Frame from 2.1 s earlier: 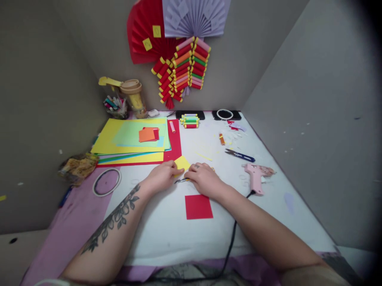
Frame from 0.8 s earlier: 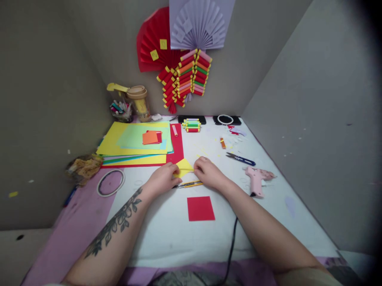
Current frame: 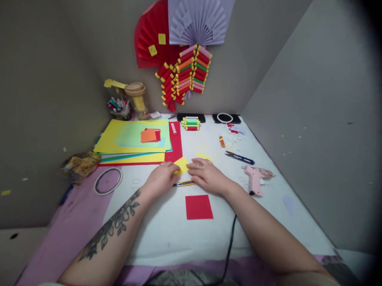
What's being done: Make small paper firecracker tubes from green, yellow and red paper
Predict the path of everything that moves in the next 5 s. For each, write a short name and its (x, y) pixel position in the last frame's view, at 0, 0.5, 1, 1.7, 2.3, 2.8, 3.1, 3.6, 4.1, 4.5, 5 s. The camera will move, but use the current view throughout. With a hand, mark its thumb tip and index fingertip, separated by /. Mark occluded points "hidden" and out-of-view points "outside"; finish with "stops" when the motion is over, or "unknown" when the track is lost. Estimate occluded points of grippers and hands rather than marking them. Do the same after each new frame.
yellow craft knife: (187, 184) (187, 184) (187, 184) (187, 184) (187, 184) (187, 184) (187, 184) (187, 184) (187, 184) (187, 181) (193, 173)
left hand: (177, 174)/(180, 172) (179, 172)/(178, 175) (178, 172)/(178, 176) (175, 170)/(175, 175) (173, 170)/(173, 174) (172, 171)/(176, 170) (174, 171)/(181, 171) (167, 174)/(170, 178) (174, 178)/(178, 178) (167, 176)/(170, 180) (174, 170)/(174, 173)
right hand: (192, 177)/(187, 176) (190, 179)/(188, 177) (194, 167)/(193, 171) (192, 168)/(191, 172) (192, 167)/(192, 170) (191, 169)/(187, 168) (188, 175)/(186, 176) (201, 174)/(197, 177) (189, 179)/(184, 173) (197, 175)/(195, 174) (196, 176)/(195, 175)

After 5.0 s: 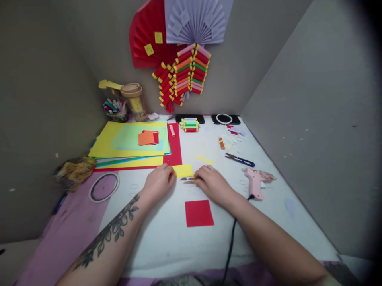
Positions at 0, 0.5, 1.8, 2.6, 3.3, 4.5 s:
yellow craft knife: (192, 180) (199, 173) (198, 174) (199, 176) (197, 179) (191, 182)
left hand: (173, 174)/(172, 177) (176, 178)/(183, 176) (171, 177)/(175, 173) (179, 181)/(183, 180) (179, 181)/(183, 180) (175, 180)/(184, 179)
right hand: (195, 180)/(194, 180) (202, 174)/(201, 175) (200, 175)/(199, 175) (200, 177)/(199, 176) (199, 180)/(197, 179) (191, 185)/(192, 183)

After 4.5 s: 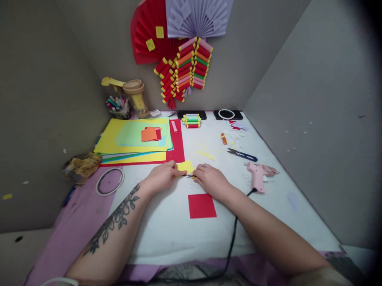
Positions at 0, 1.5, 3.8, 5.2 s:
yellow craft knife: (194, 176) (189, 186) stops
left hand: (178, 175)/(187, 174) (179, 177)/(179, 171) (79, 156)/(75, 160) (75, 158)/(67, 154)
right hand: (194, 179)/(194, 177) (199, 169)/(196, 171) unknown

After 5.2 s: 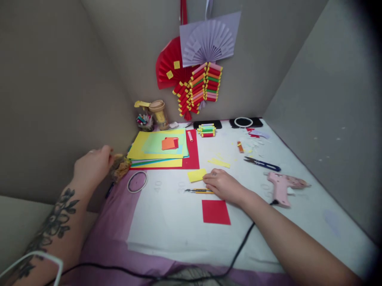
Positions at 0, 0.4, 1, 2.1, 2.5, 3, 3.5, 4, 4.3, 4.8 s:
right hand: (206, 184)/(204, 187) (206, 184)/(205, 187) (206, 183)/(205, 186) (205, 175)/(205, 179) (208, 173)/(208, 177) (209, 172)/(210, 175) (209, 173)/(209, 173) (207, 175)/(202, 176) (203, 180)/(201, 181) (212, 179)/(208, 182)

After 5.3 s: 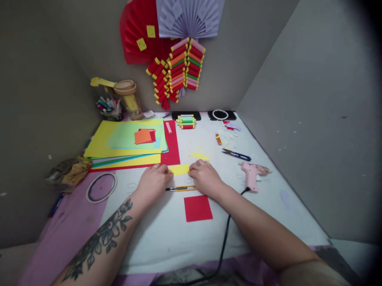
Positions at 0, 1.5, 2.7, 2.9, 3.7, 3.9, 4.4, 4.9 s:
yellow craft knife: (184, 188) (200, 169) (196, 173) (195, 173) (195, 172) (195, 172) (195, 174) (194, 175)
left hand: (169, 178)/(172, 178) (178, 172)/(178, 169) (178, 177)/(184, 175) (177, 177)/(184, 175) (171, 176)/(176, 175) (173, 177)/(179, 176) stops
right hand: (194, 175)/(188, 176) (204, 171)/(203, 169) (199, 173)/(196, 173) (199, 174)/(195, 173) (197, 173)/(195, 172) (197, 173)/(194, 172) (197, 175)/(194, 174) (195, 176)/(193, 175)

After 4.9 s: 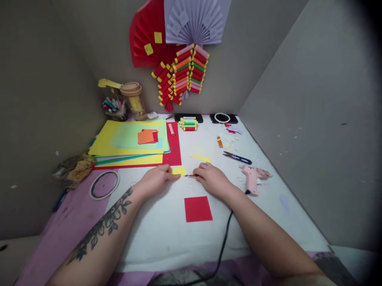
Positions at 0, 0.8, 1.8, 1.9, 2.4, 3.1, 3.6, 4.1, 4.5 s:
left hand: (174, 178)/(181, 178) (169, 178)/(172, 176) (176, 180)/(180, 181) stops

